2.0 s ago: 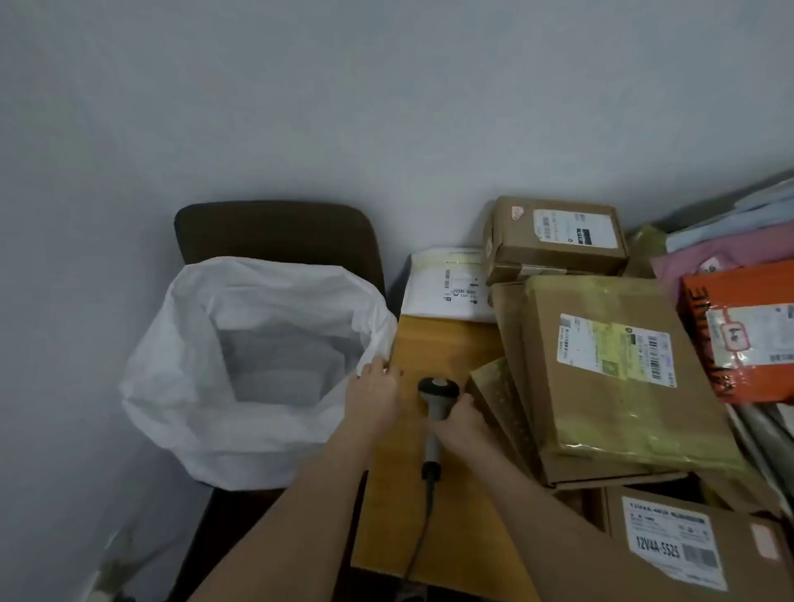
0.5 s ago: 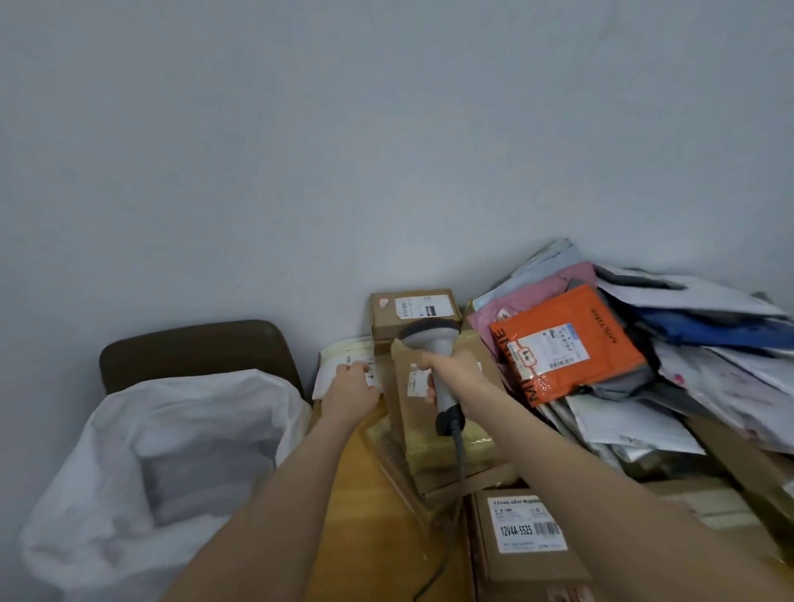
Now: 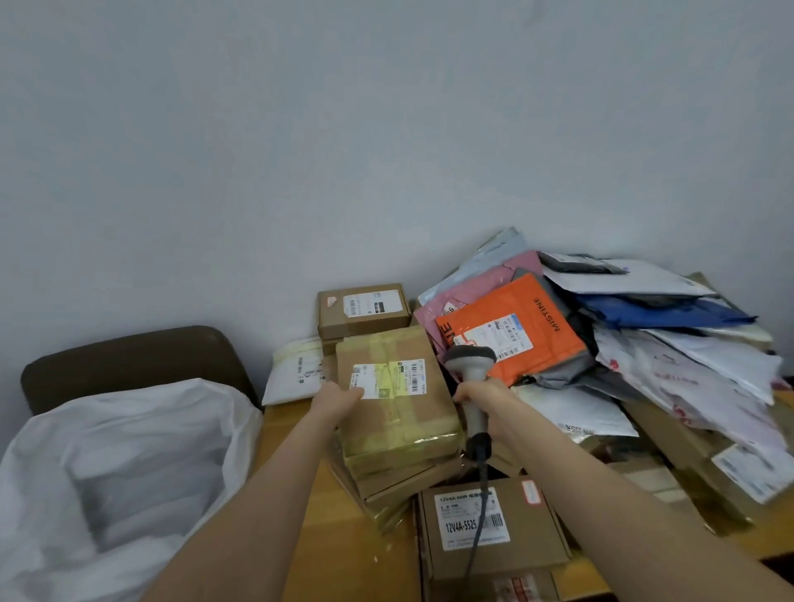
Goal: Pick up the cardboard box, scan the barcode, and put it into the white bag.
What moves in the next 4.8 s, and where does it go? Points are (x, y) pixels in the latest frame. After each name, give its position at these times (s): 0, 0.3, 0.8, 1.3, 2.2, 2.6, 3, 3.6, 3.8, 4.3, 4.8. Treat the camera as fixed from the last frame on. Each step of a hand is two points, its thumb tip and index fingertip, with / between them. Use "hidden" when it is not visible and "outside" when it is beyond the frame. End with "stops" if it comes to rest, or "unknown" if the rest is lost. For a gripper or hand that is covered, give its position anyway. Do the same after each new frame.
gray handheld barcode scanner: (474, 395) (461, 352) (455, 378) (431, 355) (394, 396) (385, 409) (383, 413) (384, 415) (375, 407) (243, 406) (167, 437)
wide cardboard box with yellow tape: (397, 397) (385, 385) (390, 387) (355, 387) (340, 374) (341, 378) (342, 378) (340, 380) (332, 380) (177, 419) (137, 475)
left hand: (360, 389)/(342, 393) (367, 413)/(356, 409) (344, 357)/(320, 358) (294, 378)/(280, 390) (284, 389)/(280, 381) (285, 393)/(279, 384) (285, 393)/(279, 385) (281, 396)/(274, 389) (268, 399)/(266, 398) (92, 449)/(88, 453) (76, 468)/(54, 469)
right hand: (454, 400)/(466, 394) (444, 362)/(449, 354) (438, 384)/(447, 376) (417, 366)/(420, 349) (365, 383)/(370, 391) (361, 410)/(361, 416) (359, 415)/(357, 422) (355, 417)/(358, 411) (349, 404)/(352, 400) (215, 405)/(219, 404) (146, 439)/(154, 436)

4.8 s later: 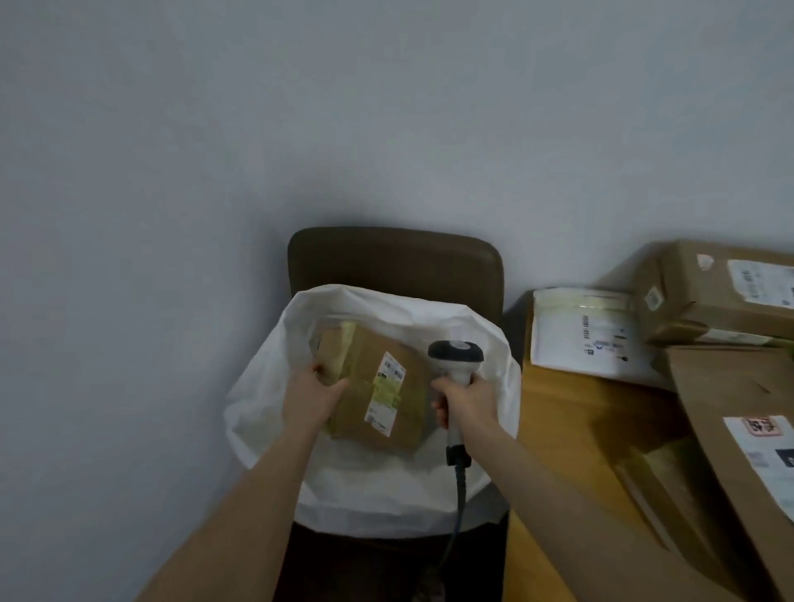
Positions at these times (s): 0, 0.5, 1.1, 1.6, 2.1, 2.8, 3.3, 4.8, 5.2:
gray handheld barcode scanner: (457, 391) (449, 399) (502, 420) outside outside outside outside outside outside
wide cardboard box with yellow tape: (376, 387) (383, 398) (383, 402) (414, 433) stops
flat brown cardboard box with red-stamped label: (751, 447) (751, 447) (751, 447) (751, 447) (698, 442) (665, 431) (686, 345) (697, 346) (662, 390)
left hand: (348, 378)/(322, 366) (368, 402)/(358, 372) (433, 389)/(429, 368) (666, 504)/(640, 456) (778, 535)/(763, 530) (773, 516)/(722, 493) (787, 470)/(741, 445) (791, 465)/(745, 437) (733, 452)/(699, 424)
right hand: (435, 385)/(439, 381) (431, 391)/(434, 396) (477, 402)/(480, 412) outside outside outside outside outside outside

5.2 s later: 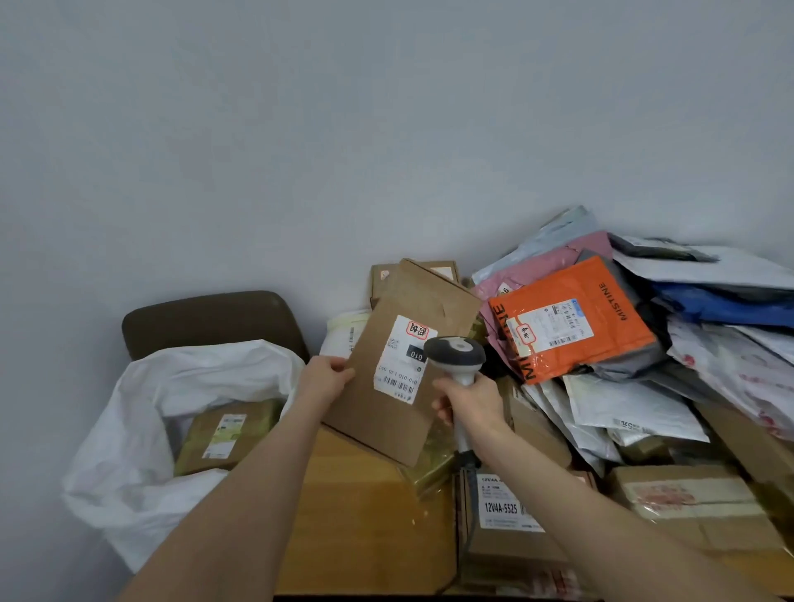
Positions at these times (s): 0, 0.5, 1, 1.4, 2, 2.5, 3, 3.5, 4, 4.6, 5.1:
gray handheld barcode scanner: (459, 392) (413, 404) (405, 411) (339, 397) (226, 402) (235, 409) (247, 418) (239, 411) (362, 464) (450, 414) (431, 393)
flat brown cardboard box with red-stamped label: (402, 362) (394, 410) (382, 405) (264, 378) (171, 418) (223, 437) (239, 445) (214, 431) (221, 436) stops
small cardboard box wrapped in yellow tape: (432, 462) (432, 462) (432, 462) (432, 462) (432, 462) (432, 462) (432, 462) (432, 462) (432, 462) (414, 433) (399, 430)
left hand: (350, 366)/(345, 360) (325, 388)/(314, 365) (320, 430)/(312, 433) (175, 398)/(162, 400) (97, 404)/(86, 400) (186, 425)/(182, 398) (215, 451)/(223, 428) (215, 403)/(223, 386) (307, 428)/(313, 407) (374, 429)/(371, 431) (362, 397)/(368, 408)
right hand: (435, 382)/(439, 387) (392, 394)/(403, 394) (381, 406)/(392, 408) (314, 383)/(321, 393) (208, 394)/(213, 401) (222, 400)/(226, 408) (235, 411)/(237, 417) (224, 395)/(229, 408) (336, 448)/(343, 462) (426, 415)/(440, 412) (411, 389)/(414, 392)

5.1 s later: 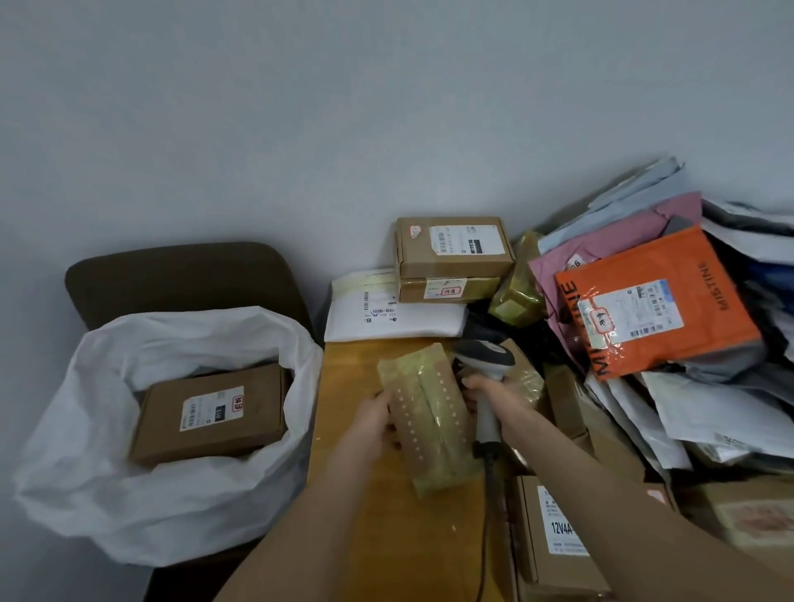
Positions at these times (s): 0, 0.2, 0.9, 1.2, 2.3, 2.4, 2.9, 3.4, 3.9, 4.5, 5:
gray handheld barcode scanner: (486, 390) (494, 373) (548, 373) (556, 360) (550, 363) (556, 379) (557, 440) (564, 442) (567, 440) stops
small cardboard box wrapped in yellow tape: (429, 417) (417, 388) (451, 347) (449, 331) (452, 328) (432, 319) (415, 318) (408, 327) (405, 328) stops
left hand: (395, 387)/(398, 397) (362, 348)/(389, 368) (449, 341)/(441, 346) (436, 353)/(442, 341) (453, 366)/(425, 339) (438, 359)/(403, 332) (421, 359)/(384, 333) (415, 364)/(375, 343) (411, 364)/(371, 346) stops
right hand: (462, 385)/(463, 386) (470, 359)/(468, 372) (512, 353)/(519, 355) (518, 352)/(528, 343) (515, 364)/(522, 347) (523, 373)/(525, 370) (515, 433)/(521, 445) (524, 432)/(528, 440) (527, 432)/(529, 434) (526, 423)/(526, 427) (527, 425)/(533, 431)

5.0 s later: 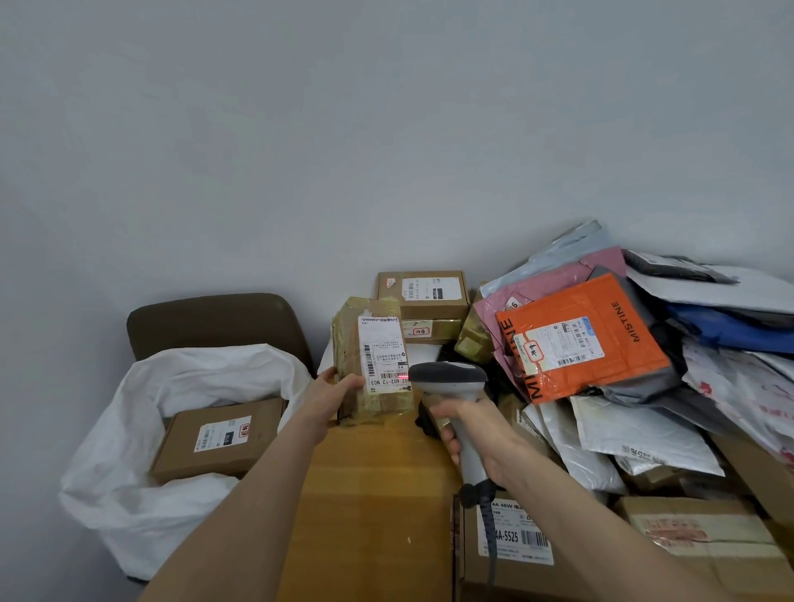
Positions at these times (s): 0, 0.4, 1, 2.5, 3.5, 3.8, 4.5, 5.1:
gray handheld barcode scanner: (460, 422) (458, 413) (335, 394) (235, 436) (247, 431) (251, 429) (234, 443) (210, 471)
small cardboard box wrapped in yellow tape: (372, 357) (371, 363) (253, 395) (134, 425) (156, 451) (166, 446) (138, 457) (138, 457)
large white woven bag: (185, 454) (185, 454) (185, 454) (185, 454) (185, 454) (185, 454) (198, 442) (183, 434)
left hand: (363, 379)/(339, 370) (359, 385)/(339, 377) (266, 403)/(267, 410) (156, 472)/(147, 485) (190, 488)/(203, 466) (201, 478)/(209, 458) (163, 497)/(135, 492) (123, 500)/(120, 511)
right hand: (428, 413)/(434, 419) (426, 406)/(432, 410) (303, 390)/(320, 384) (211, 437)/(222, 438) (225, 433)/(234, 436) (233, 429)/(239, 431) (209, 447)/(226, 443) (182, 477)/(205, 469)

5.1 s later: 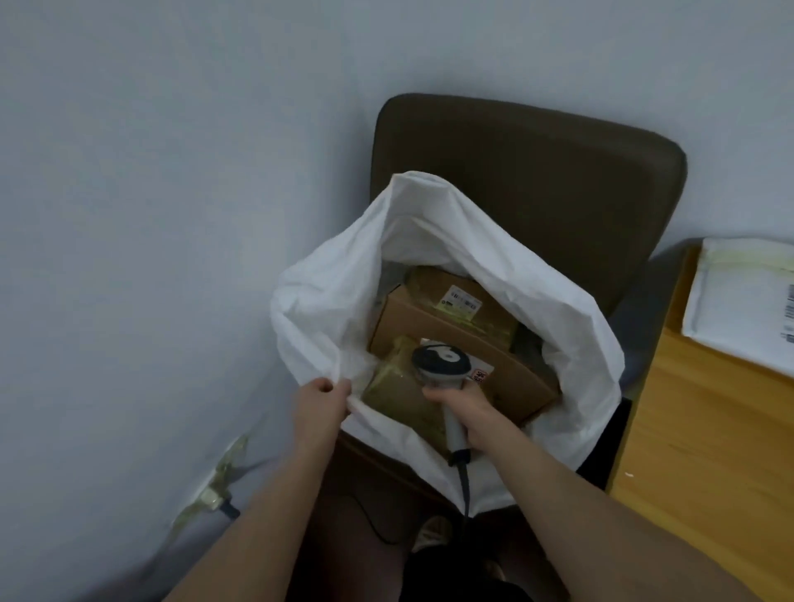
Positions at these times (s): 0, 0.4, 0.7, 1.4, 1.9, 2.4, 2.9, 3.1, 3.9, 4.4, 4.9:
gray handheld barcode scanner: (450, 395) (478, 381) (465, 396) (430, 394) (435, 350) (530, 359) (572, 433) (541, 428) (667, 227) (654, 316) (655, 329)
large white woven bag: (447, 345) (458, 345) (452, 358) (444, 351) (432, 334) (455, 337) (412, 326) (397, 312) (428, 265) (438, 283) (430, 297)
left hand: (345, 383)/(343, 399) (348, 369)/(339, 375) (382, 401)/(366, 405) (363, 413)/(363, 411) (344, 377)/(349, 376) (354, 304)/(357, 304) (344, 304)/(338, 323) (327, 292)/(289, 288) (349, 136)/(343, 160) (314, 178)/(316, 191) (417, 219)/(423, 158)
right hand: (419, 391)/(438, 382) (443, 373)/(466, 367) (433, 396)/(452, 386) (403, 399)/(418, 387) (405, 346)/(426, 345) (488, 344)/(505, 338) (536, 408)/(550, 404) (513, 405)/(525, 418) (619, 236)/(647, 224) (629, 343)/(631, 341) (631, 346)/(635, 340)

